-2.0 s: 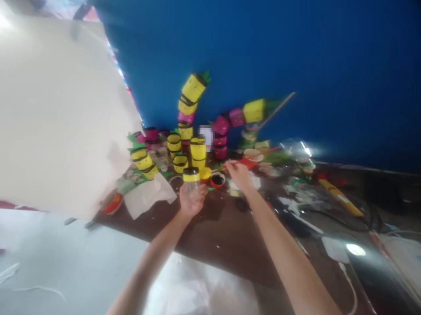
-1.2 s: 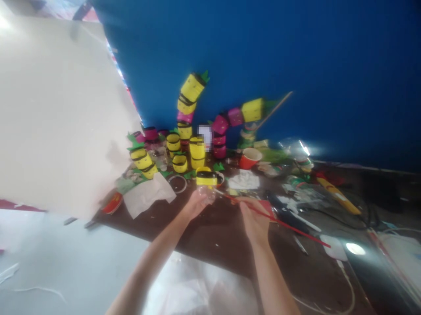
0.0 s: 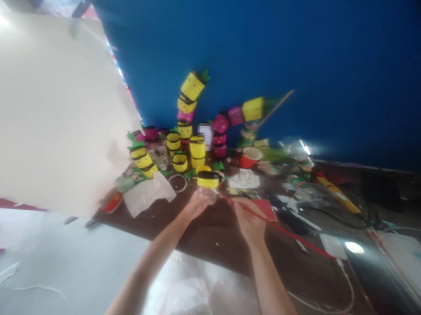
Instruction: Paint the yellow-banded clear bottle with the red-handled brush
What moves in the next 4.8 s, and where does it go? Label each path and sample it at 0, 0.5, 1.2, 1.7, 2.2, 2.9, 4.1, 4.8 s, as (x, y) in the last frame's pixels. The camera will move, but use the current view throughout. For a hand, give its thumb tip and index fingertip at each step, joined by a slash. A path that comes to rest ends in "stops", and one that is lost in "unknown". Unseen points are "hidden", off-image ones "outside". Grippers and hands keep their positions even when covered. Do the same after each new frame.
red-handled paintbrush: (274, 226) (282, 226) (275, 228) (274, 229) (282, 228) (279, 225) (278, 221) (287, 225)
left hand: (208, 197)/(210, 190) (208, 198)/(212, 188) (208, 197)/(209, 189) (208, 198)/(209, 189) (205, 196)/(211, 189) (202, 195)/(214, 190) (198, 192)/(212, 191) (199, 191)/(209, 188)
right hand: (235, 202)/(232, 201) (246, 205)/(243, 202) (241, 206)/(236, 205) (240, 206)/(236, 204) (247, 205)/(244, 203) (245, 203)/(241, 202) (247, 204)/(244, 202) (259, 206)/(254, 205)

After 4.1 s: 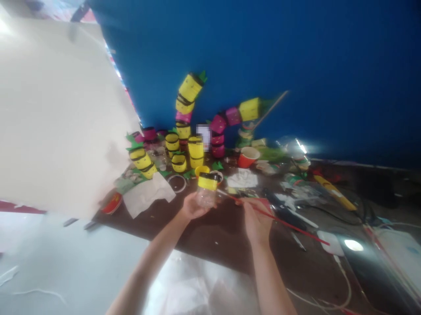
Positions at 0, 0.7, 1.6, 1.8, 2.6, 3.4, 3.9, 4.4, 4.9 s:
red-handled paintbrush: (274, 218) (282, 222) (269, 221) (270, 221) (265, 224) (270, 226) (262, 228) (273, 232) (270, 227)
left hand: (196, 192)/(210, 190) (198, 191)/(207, 188) (214, 198)/(208, 189) (214, 198)/(208, 189) (213, 197)/(207, 188) (211, 196)/(207, 188) (213, 197)/(205, 186) (212, 196)/(206, 187) (207, 195)/(209, 187)
right hand: (244, 202)/(241, 200) (255, 204)/(251, 203) (240, 201)/(234, 202) (241, 200)/(237, 202) (234, 205)/(231, 202) (241, 206)/(238, 203) (232, 205)/(228, 202) (241, 208)/(238, 204) (240, 206)/(236, 203)

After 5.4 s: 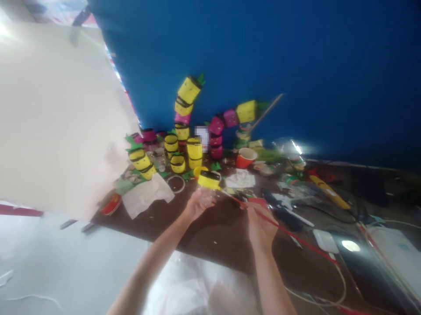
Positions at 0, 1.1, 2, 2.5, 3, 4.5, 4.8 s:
clear bottle with yellow band: (208, 186) (199, 186) (199, 188) (197, 188) (198, 186) (200, 187) (201, 188)
red-handled paintbrush: (278, 225) (255, 214) (255, 212) (258, 214) (260, 211) (266, 210) (258, 208)
left hand: (201, 192)/(208, 189) (190, 185)/(204, 189) (194, 188)/(205, 192) (194, 187)/(206, 190) (192, 184)/(206, 186) (196, 188)/(209, 190) (197, 189)/(207, 189)
right hand: (248, 207)/(244, 205) (232, 203)/(229, 202) (233, 201)/(230, 199) (239, 200)/(237, 198) (244, 203)/(243, 200) (243, 198)/(241, 197) (233, 198)/(231, 196)

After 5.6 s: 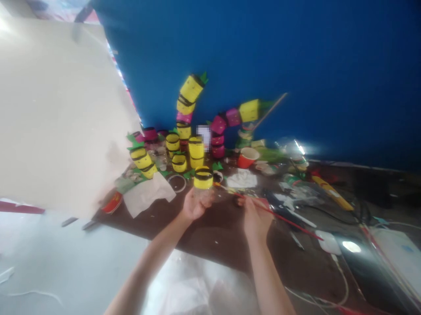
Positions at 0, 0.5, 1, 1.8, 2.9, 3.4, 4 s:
red-handled paintbrush: (271, 213) (261, 223) (264, 225) (263, 219) (262, 222) (267, 224) (268, 225)
left hand: (198, 185)/(212, 188) (197, 184)/(208, 184) (197, 184)/(208, 184) (198, 188)/(208, 189) (198, 188)/(202, 190) stops
right hand: (246, 198)/(244, 197) (233, 206)/(229, 203) (237, 207)/(232, 204) (239, 205)/(236, 202) (237, 207)/(233, 205) stops

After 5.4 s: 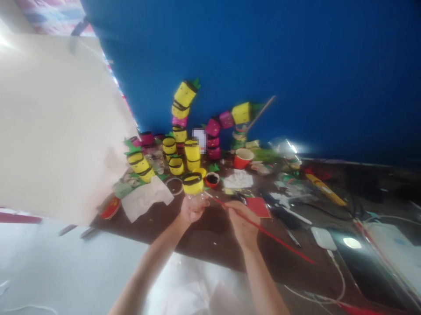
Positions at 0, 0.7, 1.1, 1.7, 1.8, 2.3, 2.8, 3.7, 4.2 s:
clear bottle with yellow band: hidden (196, 189) (204, 187) (192, 182) (194, 179) (184, 175) (183, 178) (182, 177) (186, 177)
red-handled paintbrush: (259, 227) (273, 229) (244, 228) (239, 233) (237, 230) (248, 218) (223, 166) (206, 161) (237, 160)
right hand: (229, 208)/(223, 207) (250, 203)/(246, 197) (239, 204)/(235, 199) (228, 210)/(224, 206) (228, 210)/(223, 206) (226, 197)/(222, 195) (208, 170)/(209, 176) (198, 167)/(199, 171) (216, 163)/(216, 172)

